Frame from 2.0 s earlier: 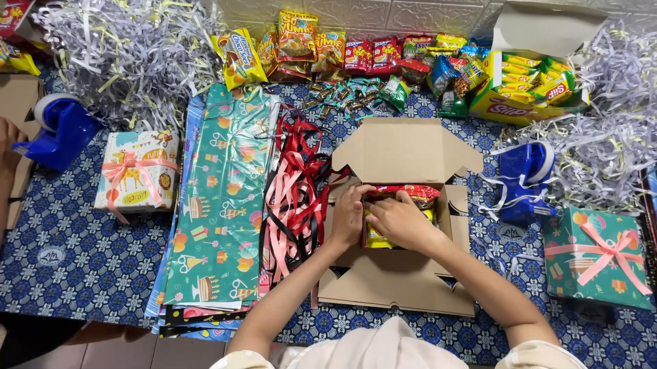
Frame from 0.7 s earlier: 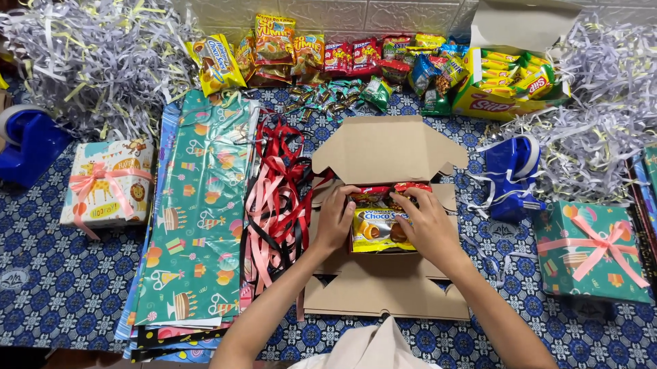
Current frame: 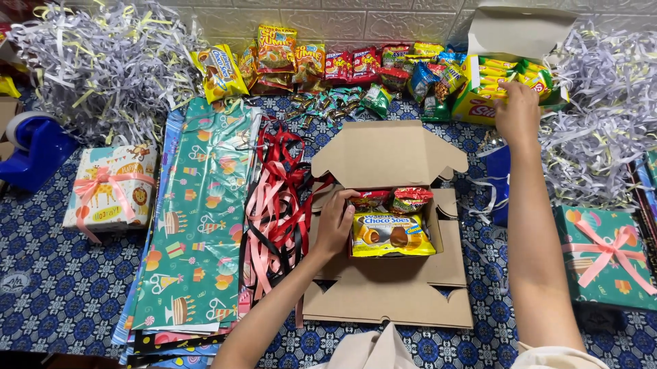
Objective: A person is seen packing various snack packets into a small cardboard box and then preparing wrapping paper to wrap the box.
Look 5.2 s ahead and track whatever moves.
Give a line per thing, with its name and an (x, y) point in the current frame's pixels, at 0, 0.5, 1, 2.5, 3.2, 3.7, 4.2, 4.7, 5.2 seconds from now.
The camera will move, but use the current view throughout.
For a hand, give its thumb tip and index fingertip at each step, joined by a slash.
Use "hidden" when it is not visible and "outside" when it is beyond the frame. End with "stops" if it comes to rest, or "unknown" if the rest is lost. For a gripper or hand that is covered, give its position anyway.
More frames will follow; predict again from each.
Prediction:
small yellow and green Siip snack packet: hidden (505, 97) (531, 64) (370, 206) (361, 208) (360, 207) (364, 206) stops
left hand: (350, 207)/(359, 197) (352, 205)/(356, 196) (352, 205)/(356, 196) (335, 201)/(358, 195) (346, 206)/(357, 194) (356, 214)/(345, 190) (340, 206)/(355, 207) (340, 209)/(355, 209) (366, 216)/(342, 188)
right hand: (497, 101)/(501, 86) (498, 102)/(503, 92) (544, 68)/(552, 55) (386, 207)/(381, 200) (371, 208)/(368, 209) (373, 208)/(367, 202) (373, 200)/(369, 195) (375, 192)/(373, 191) (375, 193)/(375, 194)

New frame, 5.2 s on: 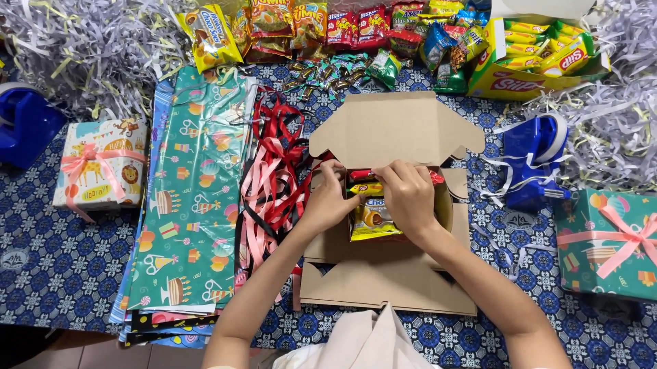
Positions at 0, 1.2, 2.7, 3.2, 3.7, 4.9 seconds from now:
left hand: (368, 199)/(342, 167) (359, 174)/(348, 152) (356, 172)/(347, 153) (360, 178)/(349, 153) (357, 169)/(349, 158) (354, 175)/(350, 158)
right hand: (378, 174)/(378, 175) (391, 183)/(392, 182) (380, 192)/(370, 190) (384, 191)/(373, 190) (387, 191)/(372, 182) (394, 202)/(367, 176)

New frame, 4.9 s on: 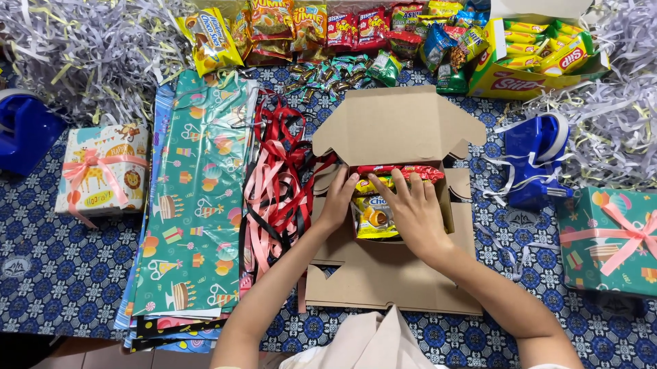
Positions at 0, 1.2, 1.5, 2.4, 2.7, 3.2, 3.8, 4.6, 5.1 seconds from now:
left hand: (358, 176)/(354, 159) (361, 176)/(353, 156) (361, 174)/(352, 155) (357, 180)/(358, 160) (365, 181)/(360, 158) (339, 184)/(363, 181) (342, 178)/(363, 180) stops
right hand: (399, 202)/(371, 178) (400, 211)/(373, 180) (398, 213)/(372, 182) (387, 175)/(392, 167) (388, 169)/(395, 169) (388, 166)/(395, 168) (389, 166)/(391, 166) (376, 186)/(376, 182) (379, 186)/(375, 186)

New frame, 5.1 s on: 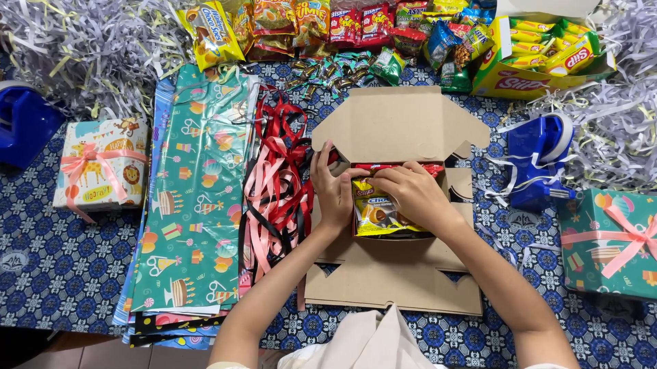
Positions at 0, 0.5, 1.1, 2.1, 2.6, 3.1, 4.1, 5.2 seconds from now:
left hand: (346, 176)/(368, 177) (346, 175)/(368, 176) (352, 175)/(367, 174) (384, 226)/(385, 198) (385, 222)/(388, 196) (392, 220)/(384, 199) (375, 232)/(386, 222) (365, 212)/(378, 197)
right hand: (381, 186)/(376, 186) (384, 185)/(383, 185) (398, 209)/(386, 195) (422, 230)/(412, 199) (431, 196)/(427, 178) (431, 187)/(424, 164) (343, 92)/(346, 85) (346, 85)/(336, 73)

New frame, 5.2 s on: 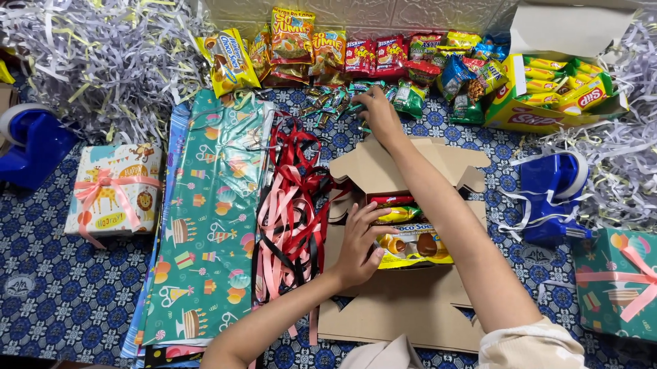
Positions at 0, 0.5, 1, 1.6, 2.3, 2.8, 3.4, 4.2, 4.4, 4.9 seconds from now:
bunch of small teal and brown wrapped candies: (361, 100) (387, 89) (395, 221) (408, 246) (408, 253) (405, 249) stops
left hand: (384, 250)/(397, 234) (382, 247)/(396, 235) (368, 237)/(378, 228) (377, 241)/(386, 234) (382, 246)/(397, 249) (376, 252)/(397, 246) (379, 256)/(402, 241) (384, 267)/(401, 242) (398, 252)/(399, 241) (393, 243)/(397, 236)
right hand: (362, 115)/(352, 104) (381, 83)/(384, 74) (385, 215)/(383, 204) (406, 234)/(401, 223) (420, 243)/(412, 232) (403, 244)/(404, 240) (430, 235)/(421, 221) (428, 239)/(415, 227) (428, 243)/(415, 229) (429, 231)/(419, 230)

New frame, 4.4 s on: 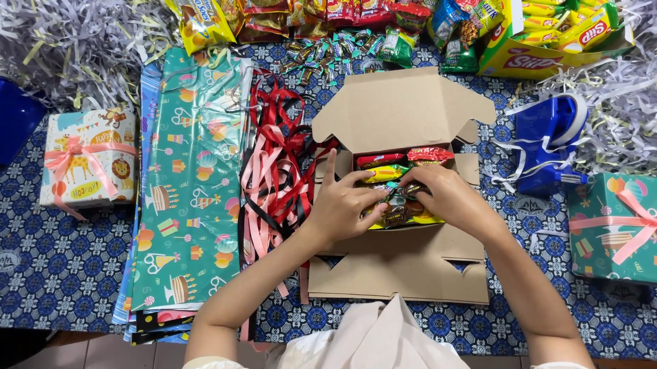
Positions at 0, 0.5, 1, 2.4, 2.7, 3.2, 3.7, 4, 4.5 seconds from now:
bunch of small teal and brown wrapped candies: (396, 200) (395, 200) (401, 200) (401, 200) (401, 200) (400, 200) (406, 206) (402, 211) (404, 213)
left hand: (384, 205)/(386, 195) (380, 197)/(383, 190) (390, 198)/(393, 182) (397, 201)/(399, 189) (397, 211)/(397, 201) (390, 224)/(392, 209) (390, 217)/(395, 211) (396, 228)/(390, 224) (394, 227)/(400, 209)
right hand: (417, 195)/(403, 182) (417, 183)/(407, 183) (437, 183)/(431, 175) (445, 187)/(442, 180) (447, 187)/(442, 178) (435, 181)/(439, 166) (419, 209)/(413, 198) (418, 216)/(416, 207) (423, 220)/(422, 211)

